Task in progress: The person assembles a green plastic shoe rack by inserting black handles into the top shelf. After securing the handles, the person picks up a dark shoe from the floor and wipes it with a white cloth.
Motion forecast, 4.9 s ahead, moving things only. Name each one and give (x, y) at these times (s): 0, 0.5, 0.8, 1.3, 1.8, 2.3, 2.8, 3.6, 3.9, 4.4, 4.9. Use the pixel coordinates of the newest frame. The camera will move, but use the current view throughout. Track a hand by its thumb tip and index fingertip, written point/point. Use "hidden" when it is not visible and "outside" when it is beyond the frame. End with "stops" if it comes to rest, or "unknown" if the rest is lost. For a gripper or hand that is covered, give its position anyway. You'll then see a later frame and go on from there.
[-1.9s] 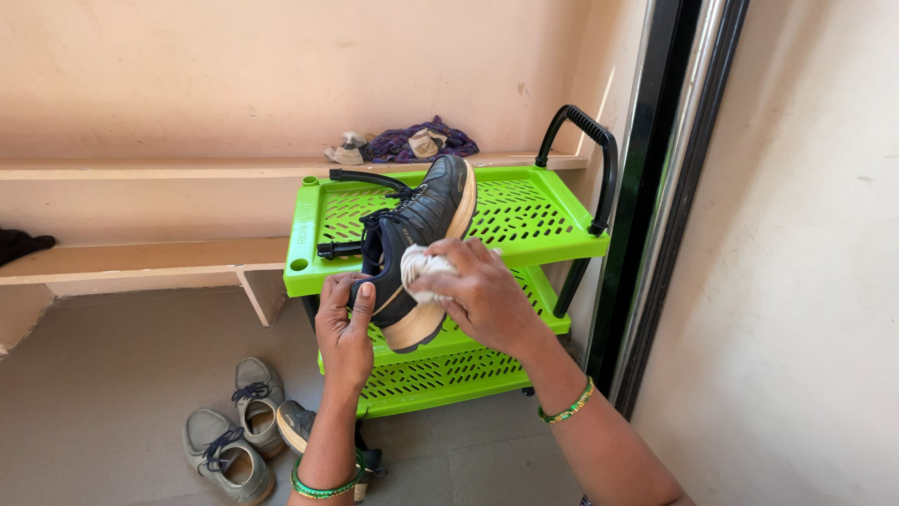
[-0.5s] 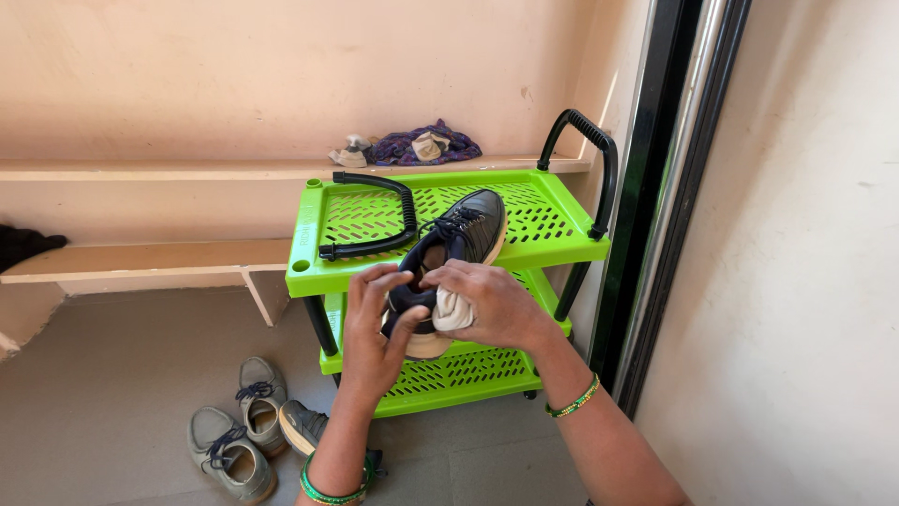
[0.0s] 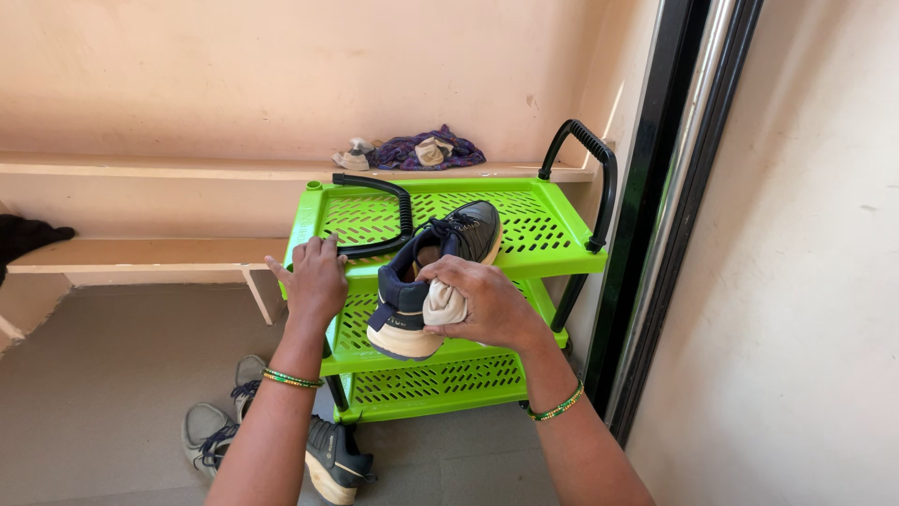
dark sneaker with cream sole: (435, 267) (435, 266) (442, 259) (443, 261) (438, 264) (438, 247) (422, 241) (421, 243) (427, 249) stops
white wiping cloth: (445, 302) (442, 299) (441, 300) (442, 300) (445, 298) (426, 264) (392, 296) (404, 295) (437, 261) (434, 258) (421, 267)
black U-shaped rack handle: (405, 215) (306, 219) (211, 392) (227, 495) (199, 481) stops
left hand: (343, 256)/(335, 240) (246, 305)/(243, 289) (199, 434)/(194, 430) (212, 436)/(208, 429) (423, 373)/(409, 261) (414, 332)/(374, 250) (414, 320)/(358, 250) (408, 328)/(360, 249) (431, 331)/(381, 253) (436, 326)/(383, 247) (433, 329)/(386, 247)
right hand: (429, 333)/(424, 281) (427, 328)/(422, 275) (424, 331)/(421, 276) (426, 336)/(421, 278) (425, 332)/(419, 274) (405, 284)/(431, 254) (401, 326)/(369, 299) (409, 326)/(382, 294) (431, 288)/(419, 247) (424, 282)/(421, 241) (414, 292)/(406, 250)

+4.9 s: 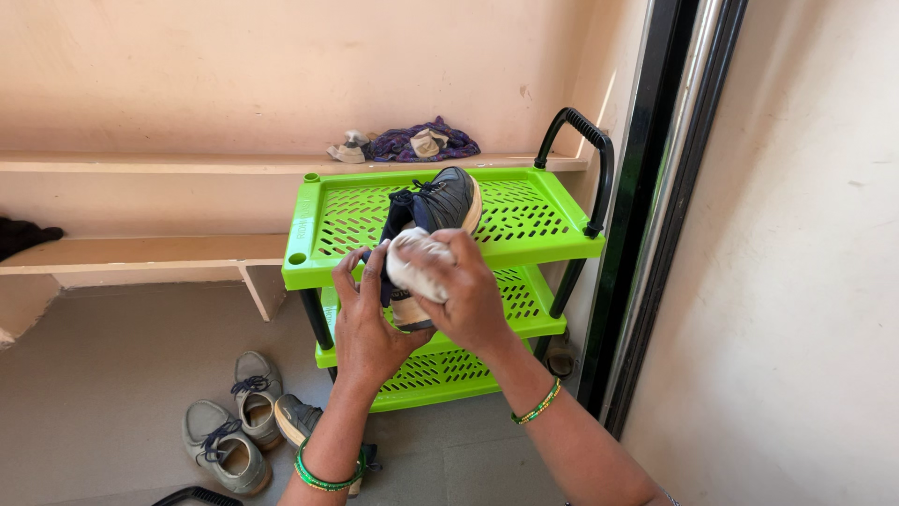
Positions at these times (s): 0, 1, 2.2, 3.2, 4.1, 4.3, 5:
white wiping cloth: (417, 263) (445, 245) (390, 283) (392, 289) (410, 269) (425, 251) (406, 277)
left hand: (431, 327)/(380, 244) (432, 328)/(384, 244) (417, 328)/(370, 242) (411, 330)/(362, 243) (395, 333)/(342, 246) (389, 338)/(353, 244) (377, 345)/(359, 255)
right hand: (411, 289)/(402, 246) (431, 253)/(438, 218) (395, 312)/(370, 284) (403, 322)/(373, 300) (415, 300)/(394, 272) (426, 278)/(412, 242) (410, 308)/(392, 278)

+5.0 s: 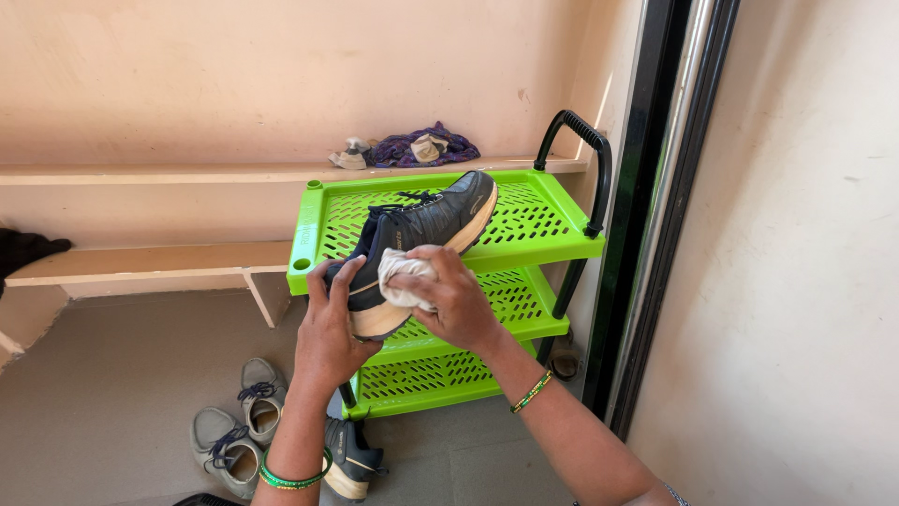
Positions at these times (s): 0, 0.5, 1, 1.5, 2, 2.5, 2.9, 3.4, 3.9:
dark sneaker with cream sole: (413, 245) (418, 246) (418, 256) (421, 250) (422, 261) stops
white wiping cloth: (406, 278) (390, 281) (432, 250) (393, 284) (449, 243) (421, 266) (460, 237) (445, 243) (442, 239)
left hand: (379, 346)/(360, 257) (382, 343)/(367, 262) (372, 342)/(381, 265) (369, 342)/(365, 268) (366, 336)/(387, 271) (365, 337)/(383, 272) (367, 336)/(395, 274) (373, 340)/(387, 273) (375, 343)/(385, 270)
right hand: (411, 309)/(392, 279) (394, 314)/(379, 278) (436, 277)/(424, 241) (399, 314)/(379, 283) (450, 266)/(440, 231) (426, 291)/(413, 259) (458, 260)/(450, 223) (448, 270)/(434, 230) (447, 269)/(430, 231)

